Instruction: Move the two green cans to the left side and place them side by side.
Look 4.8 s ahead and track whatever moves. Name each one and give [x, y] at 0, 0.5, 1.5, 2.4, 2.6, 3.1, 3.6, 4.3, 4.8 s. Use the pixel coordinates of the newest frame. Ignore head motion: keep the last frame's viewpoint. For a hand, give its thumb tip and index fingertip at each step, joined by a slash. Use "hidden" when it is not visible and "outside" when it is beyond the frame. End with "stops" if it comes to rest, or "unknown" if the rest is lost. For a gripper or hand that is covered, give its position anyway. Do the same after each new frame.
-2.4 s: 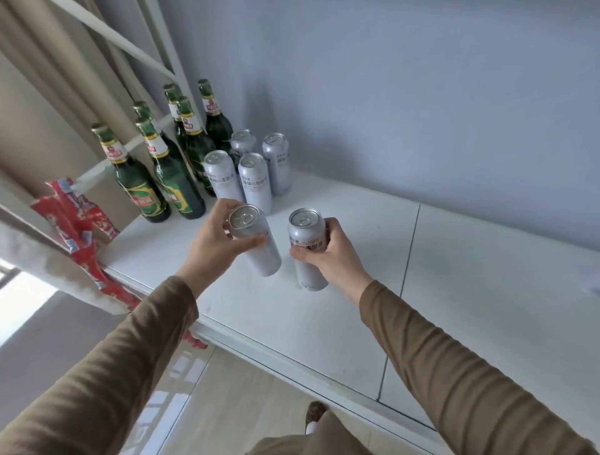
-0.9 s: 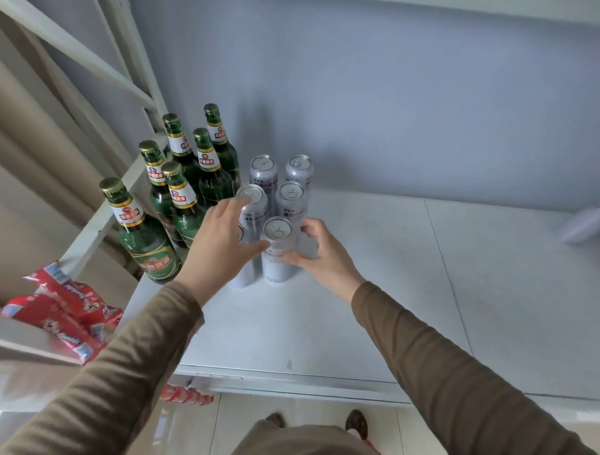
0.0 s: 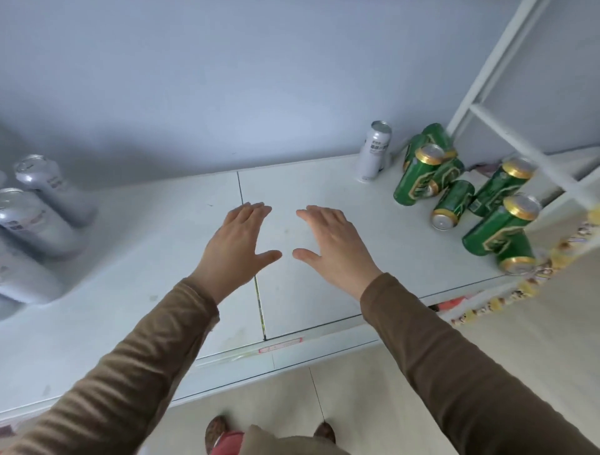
green can: [418, 174] [418, 174] [420, 178] [341, 210] [284, 228] [164, 221] [117, 193] [111, 186] [111, 191]
green can: [500, 225] [500, 225] [505, 223] [406, 231] [343, 237] [221, 214] [156, 183] [144, 180] [144, 177]
left hand: [279, 250]/[268, 205] [365, 211]/[358, 172] [445, 173]/[435, 142] [363, 205]/[348, 174] [303, 223]/[285, 190] [173, 215]/[147, 183] [122, 187]/[101, 161] [110, 178]/[94, 154] [108, 175]/[95, 134]
right hand: [296, 248]/[301, 211] [383, 207]/[391, 178] [507, 222]/[492, 190] [412, 231]/[400, 205] [343, 240]/[335, 212] [207, 215]/[204, 187] [136, 178]/[140, 154] [110, 172]/[124, 149] [138, 179]/[149, 139]

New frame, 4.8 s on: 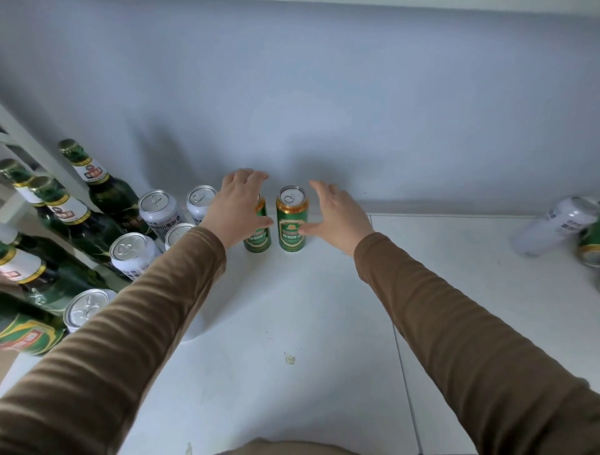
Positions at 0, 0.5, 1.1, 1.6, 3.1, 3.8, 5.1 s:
green can: outside outside outside outside outside [510, 344] [256, 267]
green can: outside outside outside outside outside [568, 356] [294, 261]
left hand: [270, 221]/[265, 175] [364, 260]/[367, 207] [560, 349]/[555, 287] outside outside [564, 380]/[536, 340] [270, 278]/[256, 241]
right hand: [299, 229]/[314, 186] [391, 266]/[407, 228] [586, 343]/[597, 297] outside outside outside/[599, 344] [276, 274]/[298, 239]

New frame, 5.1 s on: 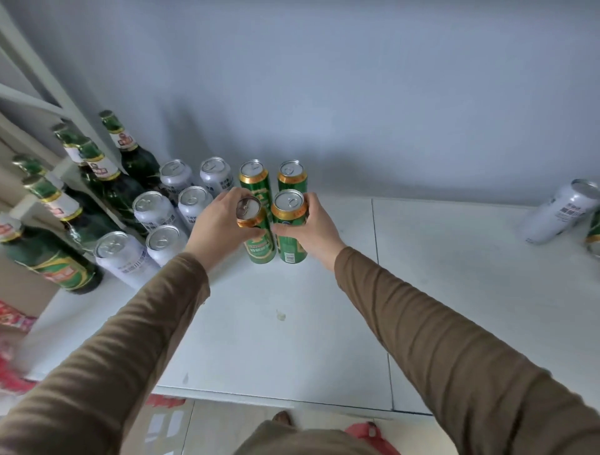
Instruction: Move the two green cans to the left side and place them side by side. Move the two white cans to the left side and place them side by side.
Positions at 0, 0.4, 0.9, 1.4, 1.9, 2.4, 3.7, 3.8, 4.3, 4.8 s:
green can: [290, 226] [281, 218] stops
white can: [560, 212] [560, 212] [560, 212] [560, 212] [560, 212] [560, 212] [553, 212] [544, 209] [467, 232] [323, 294]
white can: [572, 215] [572, 215] [572, 215] [572, 215] [572, 215] [572, 215] [553, 211] [540, 204] [501, 222] [371, 277]
left hand: [263, 234]/[253, 200] [253, 228]/[246, 195] [262, 228]/[254, 182] [331, 237]/[328, 184] [496, 279]/[491, 221] [564, 267]/[554, 213] [577, 212]/[557, 188] [567, 210]/[547, 185] [486, 229]/[458, 202] [342, 289]/[308, 258]
right hand: [267, 227]/[291, 203] [254, 217]/[280, 195] [267, 222]/[292, 198] [347, 235]/[368, 200] [505, 276]/[524, 234] [580, 268]/[598, 235] [552, 230]/[536, 204] [543, 222]/[533, 193] [494, 227]/[489, 198] [355, 281]/[362, 248]

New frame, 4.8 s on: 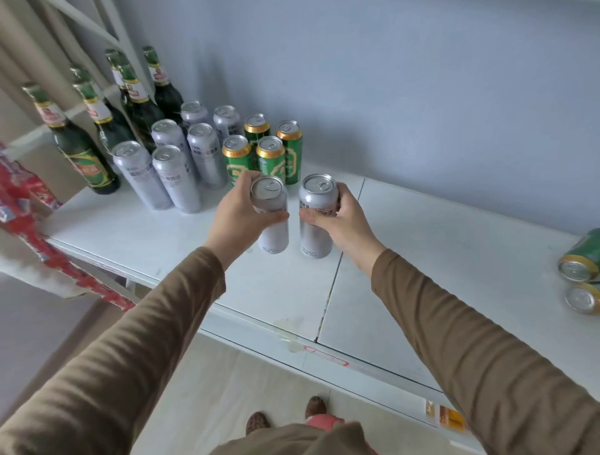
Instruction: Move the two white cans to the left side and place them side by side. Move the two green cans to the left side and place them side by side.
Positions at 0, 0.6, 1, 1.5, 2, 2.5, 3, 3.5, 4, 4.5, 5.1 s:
white can: [271, 215] [163, 211] [115, 206] [123, 211] stops
white can: [317, 216] [202, 202] [144, 201] [141, 204] stops
green can: [581, 257] [581, 257] [581, 257] [581, 257] [581, 257] [581, 257] [581, 257] [581, 257] [581, 257] [589, 250] [532, 235]
green can: [584, 298] [584, 298] [584, 298] [584, 298] [584, 298] [584, 298] [584, 298] [584, 298] [584, 298] outside [574, 279]
left hand: [287, 215]/[267, 184] [169, 206]/[146, 177] [104, 203]/[92, 174] [99, 211]/[93, 178] [100, 188]/[95, 140] [210, 223]/[219, 171] [394, 302]/[405, 247] [506, 298]/[513, 251] outside/[569, 238] outside/[571, 258] [540, 239]/[519, 225]
right hand: [300, 211]/[318, 193] [178, 200]/[205, 179] [119, 203]/[145, 180] [111, 205]/[142, 184] [107, 193]/[146, 167] [223, 230]/[255, 197] [417, 308]/[452, 273] [532, 315]/[570, 285] [595, 314]/outside [595, 320]/[597, 282] [543, 296]/[555, 260]

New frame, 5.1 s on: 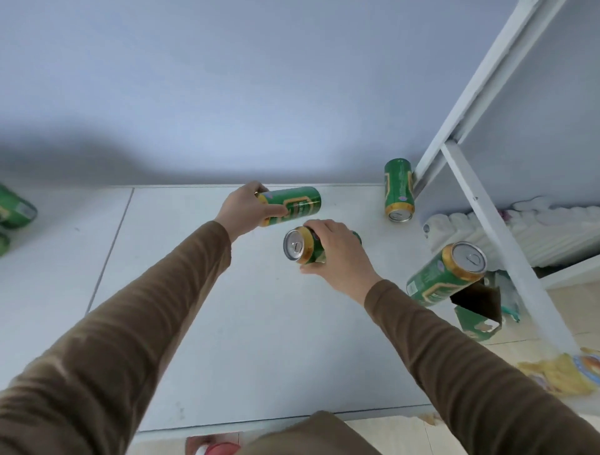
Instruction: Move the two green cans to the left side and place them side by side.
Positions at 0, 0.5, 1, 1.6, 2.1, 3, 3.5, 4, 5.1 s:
green can: [289, 205] [88, 238] outside outside outside outside stops
green can: [319, 244] [149, 258] [3, 270] outside outside outside stops
green can: [398, 190] [398, 190] [398, 190] [398, 190] [398, 190] [398, 190] [398, 190] [398, 190] [386, 186]
green can: [446, 274] [446, 274] [446, 274] [446, 274] [446, 274] [446, 274] [446, 274] [446, 274] [432, 266]
left hand: [286, 211]/[271, 200] [78, 250]/[59, 223] outside outside outside outside [235, 361]/[238, 280] [358, 291]/[361, 234] [390, 205]/[371, 201]
right hand: [300, 270]/[306, 227] [113, 268]/[148, 233] outside/[9, 250] outside outside [6, 330]/[45, 268] [260, 343]/[295, 285] [415, 293]/[452, 250] [428, 264]/[455, 235]

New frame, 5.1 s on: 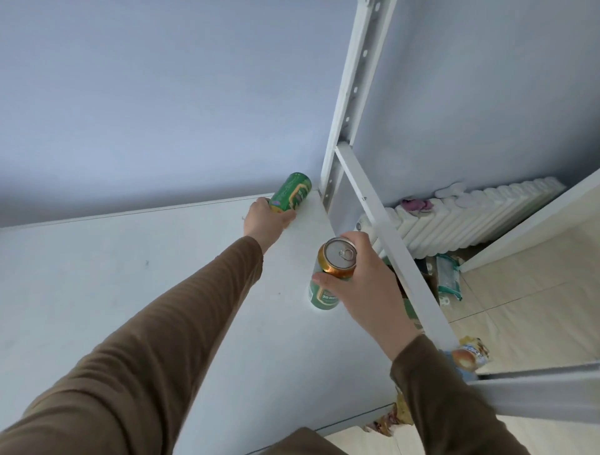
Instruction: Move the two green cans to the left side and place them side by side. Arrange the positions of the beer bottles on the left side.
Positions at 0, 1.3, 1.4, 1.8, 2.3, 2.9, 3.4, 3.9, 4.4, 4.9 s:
green can: [289, 194] outside outside outside outside outside stops
green can: [332, 273] outside outside outside outside outside stops
left hand: [293, 214]/[276, 212] outside outside outside outside outside unknown
right hand: [312, 277]/[338, 241] outside outside outside outside outside unknown

